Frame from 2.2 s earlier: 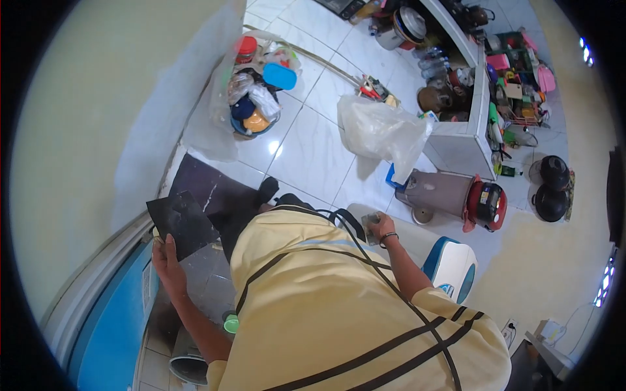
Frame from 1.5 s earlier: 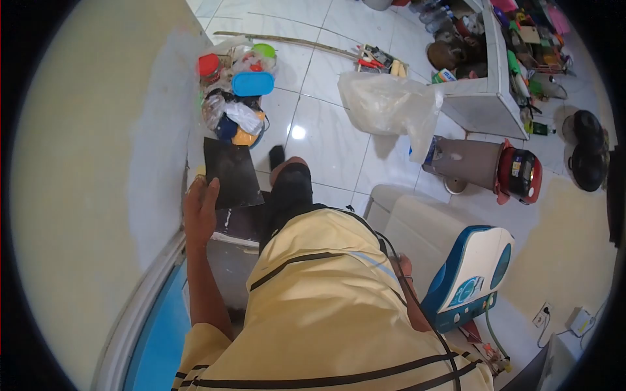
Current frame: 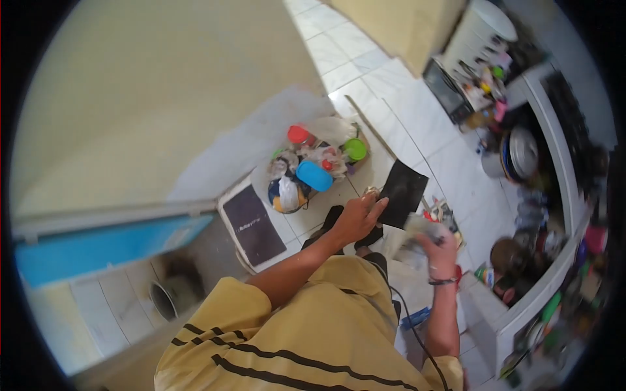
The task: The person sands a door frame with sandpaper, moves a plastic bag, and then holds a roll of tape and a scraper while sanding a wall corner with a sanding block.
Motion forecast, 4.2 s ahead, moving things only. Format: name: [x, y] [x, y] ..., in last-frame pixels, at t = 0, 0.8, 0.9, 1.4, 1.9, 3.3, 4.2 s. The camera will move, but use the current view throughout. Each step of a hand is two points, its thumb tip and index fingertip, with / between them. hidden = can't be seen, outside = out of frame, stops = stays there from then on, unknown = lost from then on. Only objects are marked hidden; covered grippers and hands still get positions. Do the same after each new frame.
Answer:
black sandpaper sheet: [402, 195] [265, 304] [268, 318] [253, 301] [256, 295] [255, 290] [311, 198]
worn gray folded sandpaper: [423, 229] [274, 317] [276, 326] [260, 314] [262, 307] [261, 305] [311, 222]
large clear plastic bag: [298, 132] [297, 157] [301, 156] [306, 158] [310, 162] [306, 167] [303, 150]
left hand: [382, 204]/[376, 197] [260, 311]/[259, 317] [263, 321]/[263, 327] [248, 308]/[248, 314] [250, 300]/[251, 305] [249, 297]/[248, 301] [301, 206]/[294, 208]
right hand: [417, 236]/[421, 229] [277, 153]/[278, 146] [284, 150]/[286, 145] [273, 146]/[274, 146] [294, 167]/[297, 166] [337, 199]/[341, 195] [428, 275]/[424, 275]

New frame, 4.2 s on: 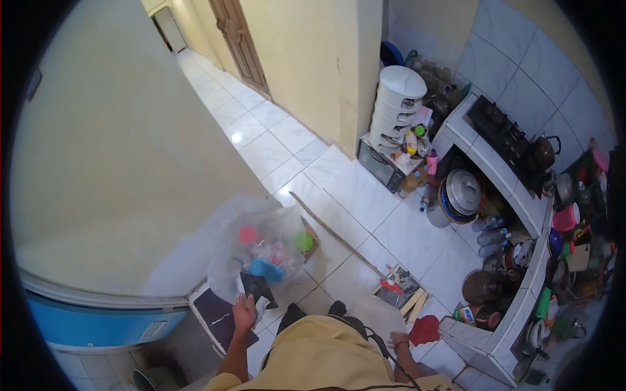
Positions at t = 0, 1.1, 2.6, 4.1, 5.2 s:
black sandpaper sheet: [258, 289] [275, 212] [309, 60] [282, 52] [253, 136]
worn gray folded sandpaper: [261, 308] [277, 230] [337, 74] [318, 46] outside
left hand: [251, 296]/[247, 298] [267, 216]/[260, 219] [310, 64]/[310, 72] [279, 55]/[280, 61] [248, 136]/[247, 142]
right hand: [391, 334]/[388, 335] [532, 77]/[506, 89] [343, 73]/[340, 79] [325, 38]/[318, 43] outside

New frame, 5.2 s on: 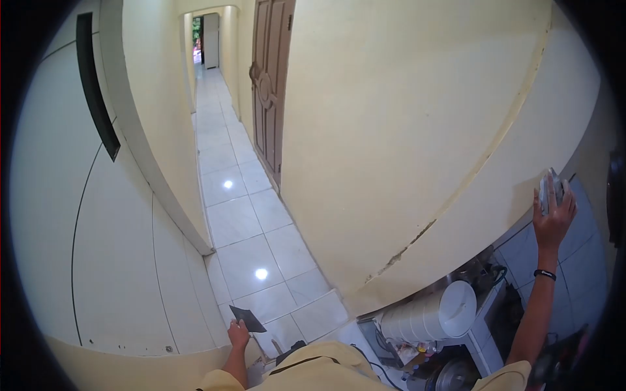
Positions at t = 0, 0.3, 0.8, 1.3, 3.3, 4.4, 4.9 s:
black sandpaper sheet: [247, 319] [261, 323] [268, 303] [256, 285] hidden [436, 175] hidden
worn gray folded sandpaper: [553, 191] [537, 198] [552, 190] [554, 182] hidden [520, 210] [439, 275]
left hand: [242, 320]/[239, 321] [254, 322]/[249, 323] [261, 304]/[256, 304] [249, 289]/[240, 287] unknown
right hand: [541, 194]/[550, 176] [527, 204]/[539, 184] [539, 192]/[548, 173] [542, 188]/[548, 173] unknown

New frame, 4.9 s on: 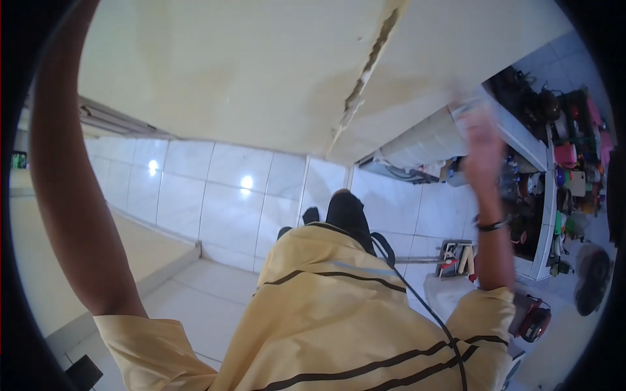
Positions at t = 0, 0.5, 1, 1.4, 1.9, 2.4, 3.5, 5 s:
black sandpaper sheet: hidden hidden hidden hidden [238, 85] [232, 163] [255, 162] [267, 178]
worn gray folded sandpaper: [471, 117] [312, 224] [322, 211] [461, 120] [504, 74] [503, 18] hidden hidden
right hand: [458, 124]/[452, 114] [313, 229]/[312, 231] [324, 215]/[324, 214] [450, 128]/[450, 107] [465, 79]/[503, 38] [482, 14]/outside unknown

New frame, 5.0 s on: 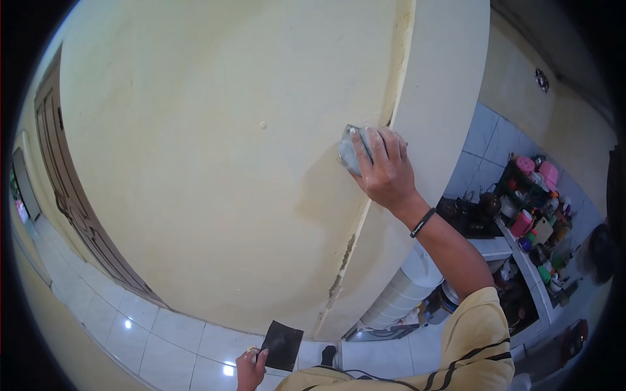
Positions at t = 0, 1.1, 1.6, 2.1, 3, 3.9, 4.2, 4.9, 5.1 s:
black sandpaper sheet: [282, 345] [270, 162] [271, 159] [272, 154] stops
worn gray folded sandpaper: [358, 150] [373, 147] [355, 152] [370, 124] [352, 161] [354, 141] [352, 137] [351, 147] [351, 146]
roll of masking tape: hidden [192, 143] [200, 128] [198, 125] stops
left hand: [263, 351]/[260, 355] [236, 136]/[230, 130] [250, 126]/[239, 118] [250, 124]/[239, 116] [248, 122]/[238, 113] stops
right hand: [358, 158]/[361, 134] [370, 158]/[370, 130] [357, 158]/[356, 133] [360, 140]/[362, 121] [353, 160]/[355, 145] [347, 147]/[353, 128] [344, 150]/[349, 134] [342, 153]/[347, 135] [340, 157]/[345, 142]

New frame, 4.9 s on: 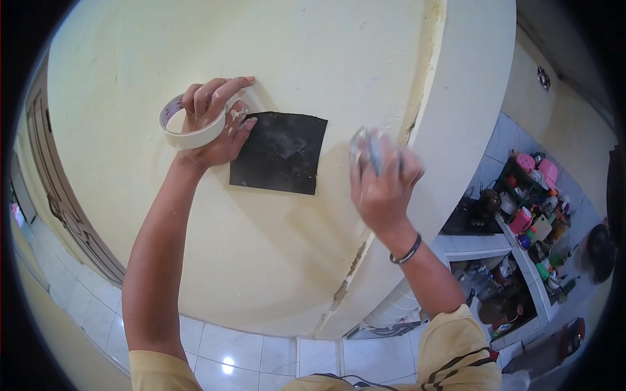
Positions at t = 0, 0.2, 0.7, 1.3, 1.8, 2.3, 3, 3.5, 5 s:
worn gray folded sandpaper: [369, 151] [369, 150] [360, 173] [355, 180] [350, 147] [343, 196] [339, 202] [348, 149] [376, 125]
right hand: [358, 157]/[366, 137] [356, 162]/[363, 145] [353, 173]/[359, 158] [345, 182]/[354, 165] [341, 163]/[342, 143] [338, 193]/[339, 176] [337, 201]/[338, 185] [341, 165]/[343, 144] [362, 143]/[367, 122]

